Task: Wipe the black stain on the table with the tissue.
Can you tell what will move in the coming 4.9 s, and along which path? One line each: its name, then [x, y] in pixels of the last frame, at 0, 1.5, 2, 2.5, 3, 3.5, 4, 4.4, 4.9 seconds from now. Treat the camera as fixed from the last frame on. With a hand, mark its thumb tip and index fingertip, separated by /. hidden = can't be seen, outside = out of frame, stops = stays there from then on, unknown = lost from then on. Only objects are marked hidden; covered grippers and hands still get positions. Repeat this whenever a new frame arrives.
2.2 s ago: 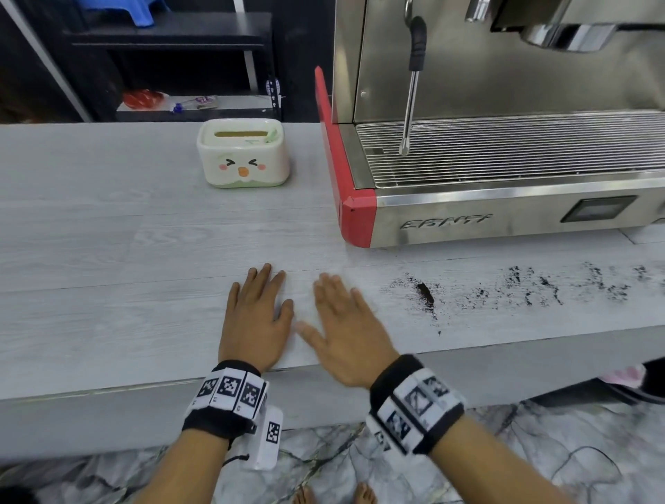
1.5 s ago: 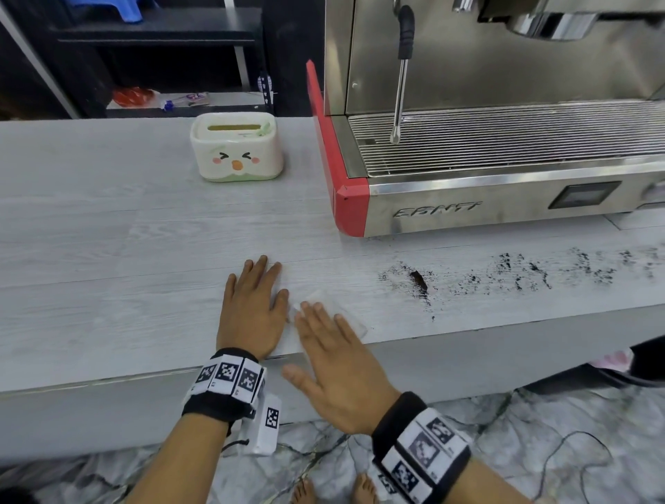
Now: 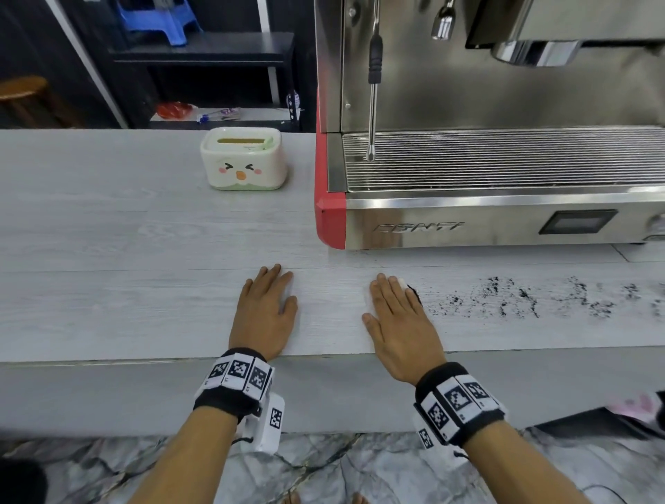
white tissue: [400, 284] [366, 268] [385, 271] [407, 275] [431, 280] [425, 293] [434, 280] [403, 276] [397, 279]
left hand: [289, 294]/[288, 268] [289, 295]/[288, 269] [290, 294]/[288, 270] [291, 295]/[289, 269] [337, 298]/[335, 269] [348, 300]/[342, 273] [344, 298]/[341, 273] [346, 298]/[342, 271] [352, 295]/[350, 268]
right hand: [368, 313]/[374, 280] [358, 281]/[372, 254] [338, 277]/[354, 251] [339, 313]/[355, 277] [400, 317]/[410, 281] [390, 326]/[384, 291] [437, 304]/[431, 274] [396, 307]/[399, 272] [392, 290]/[401, 259]

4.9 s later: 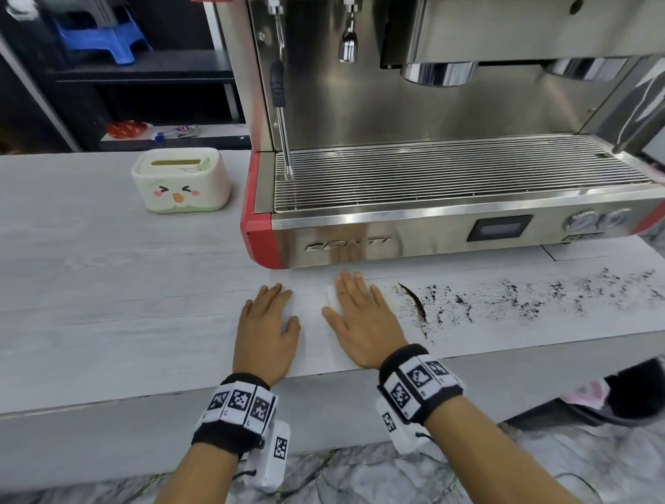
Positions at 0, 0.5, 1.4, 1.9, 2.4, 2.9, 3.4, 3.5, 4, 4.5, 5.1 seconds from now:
white tissue: [335, 295] [378, 280] [384, 288] [386, 310] [375, 307] [427, 297] [411, 306] [410, 305] [434, 301] [440, 306] [398, 293]
left hand: [291, 315]/[288, 287] [301, 317]/[299, 289] [300, 315]/[299, 288] [313, 318]/[311, 290] [348, 311]/[344, 284] [350, 310]/[342, 284] [365, 309]/[360, 283] [365, 310]/[361, 284] [365, 310]/[360, 286] [365, 310]/[361, 285] [384, 308]/[380, 283]
right hand: [327, 308]/[339, 274] [370, 292]/[385, 266] [371, 301]/[388, 269] [385, 335]/[389, 295] [372, 335]/[375, 296] [427, 314]/[427, 281] [424, 319]/[409, 292] [425, 320]/[412, 291] [446, 310]/[435, 286] [453, 316]/[441, 290] [410, 302]/[404, 272]

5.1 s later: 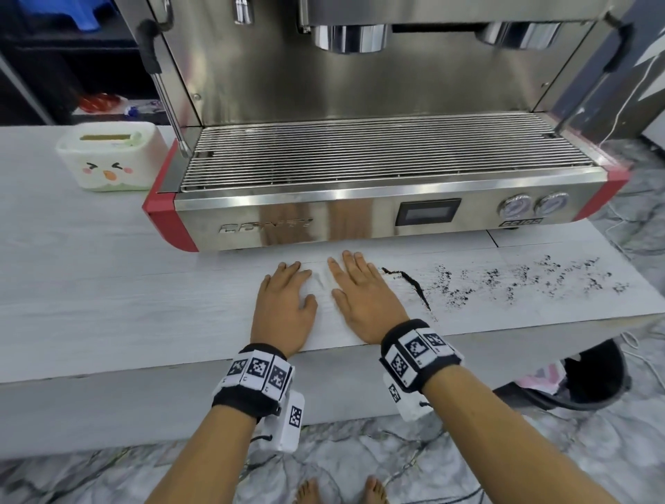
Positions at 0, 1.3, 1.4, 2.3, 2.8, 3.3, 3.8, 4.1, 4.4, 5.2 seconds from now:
white tissue: [325, 279] [389, 254] [375, 256] [365, 305] [411, 292] [403, 293] [411, 281] [395, 280] [427, 271] [429, 280]
left hand: [309, 293]/[309, 268] [312, 293]/[312, 267] [312, 293]/[312, 267] [311, 293]/[313, 268] [311, 292]/[313, 269] [311, 293]/[313, 270] [331, 293]/[331, 268] [379, 291]/[375, 264] stops
right hand: [335, 288]/[335, 257] [403, 264]/[391, 239] [390, 266]/[373, 239] [378, 315]/[368, 289] [424, 302]/[416, 273] [413, 313]/[405, 283] [420, 290]/[414, 263] [411, 289]/[397, 266] [437, 279]/[430, 254] [442, 290]/[431, 261]

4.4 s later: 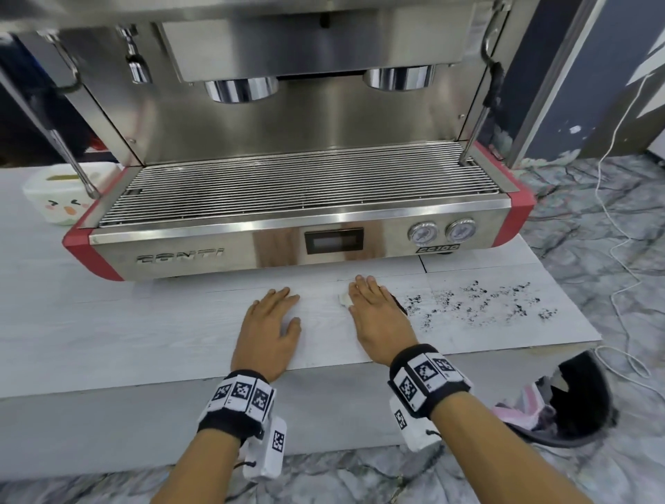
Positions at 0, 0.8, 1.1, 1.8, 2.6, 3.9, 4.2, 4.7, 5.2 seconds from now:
white tissue: [346, 297] [343, 307] [339, 311] [316, 292] [341, 286] [403, 298] [372, 312] [421, 295] [403, 308]
left hand: [294, 317]/[297, 292] [294, 316]/[297, 292] [294, 316]/[298, 293] [294, 316]/[297, 292] [294, 316]/[297, 292] [294, 317]/[297, 293] [294, 317]/[297, 294] [293, 317]/[296, 293] [353, 318]/[353, 289]
right hand: [353, 306]/[351, 280] [352, 317]/[347, 287] [354, 320]/[347, 291] [325, 299]/[321, 276] [347, 301]/[338, 274] [408, 309]/[403, 284] [379, 326]/[374, 297] [426, 311]/[423, 285] [413, 324]/[404, 292]

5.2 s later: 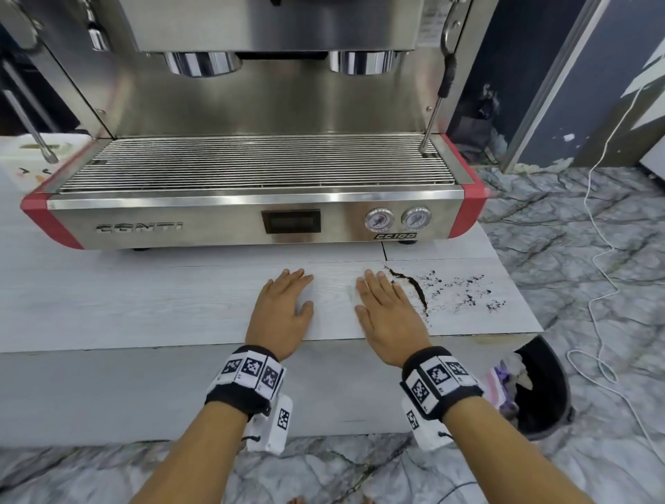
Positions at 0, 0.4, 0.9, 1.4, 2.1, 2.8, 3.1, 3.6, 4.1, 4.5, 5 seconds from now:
white tissue: [356, 291] [383, 280] [385, 280] [326, 273] [361, 267] [396, 261] [368, 268] [376, 276] [386, 284] [380, 290] [374, 292]
left hand: [307, 298]/[310, 271] [321, 297]/[322, 273] stops
right hand: [362, 306]/[361, 277] [384, 294]/[384, 266] [389, 297]/[385, 272] [326, 285]/[329, 259] [340, 282]/[348, 253] [390, 273]/[400, 250] [365, 281]/[371, 255] [358, 285]/[361, 261] [388, 296]/[390, 271] [380, 312]/[380, 284] [381, 303]/[376, 279]

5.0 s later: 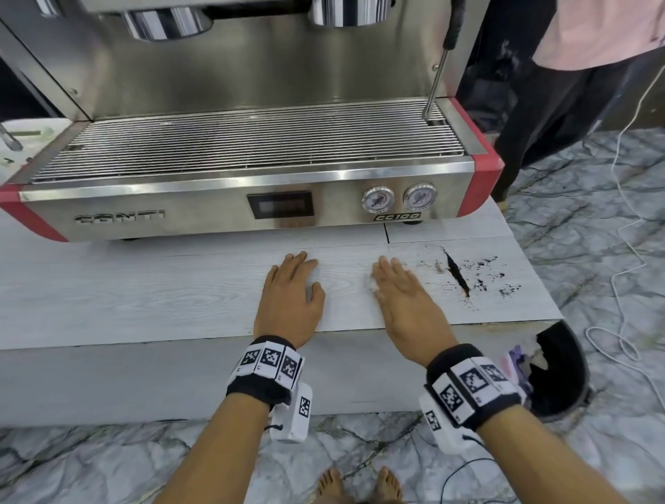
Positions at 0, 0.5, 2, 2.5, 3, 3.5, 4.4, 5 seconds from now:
white tissue: [374, 279] [419, 271] [419, 247] [389, 264] [442, 260] [463, 272] [484, 258] [475, 229]
left hand: [314, 282]/[314, 257] [314, 282]/[314, 257] [357, 278]/[360, 255] [357, 279]/[360, 256] [356, 279]/[360, 256] [356, 278]/[360, 256] [398, 273]/[398, 249] [399, 272]/[398, 248]
right hand: [382, 290]/[376, 265] [429, 284]/[423, 260] [421, 262]/[421, 237] [399, 278]/[393, 256] [450, 274]/[442, 250] [472, 293]/[459, 266] [500, 277]/[484, 252] [483, 245]/[473, 219]

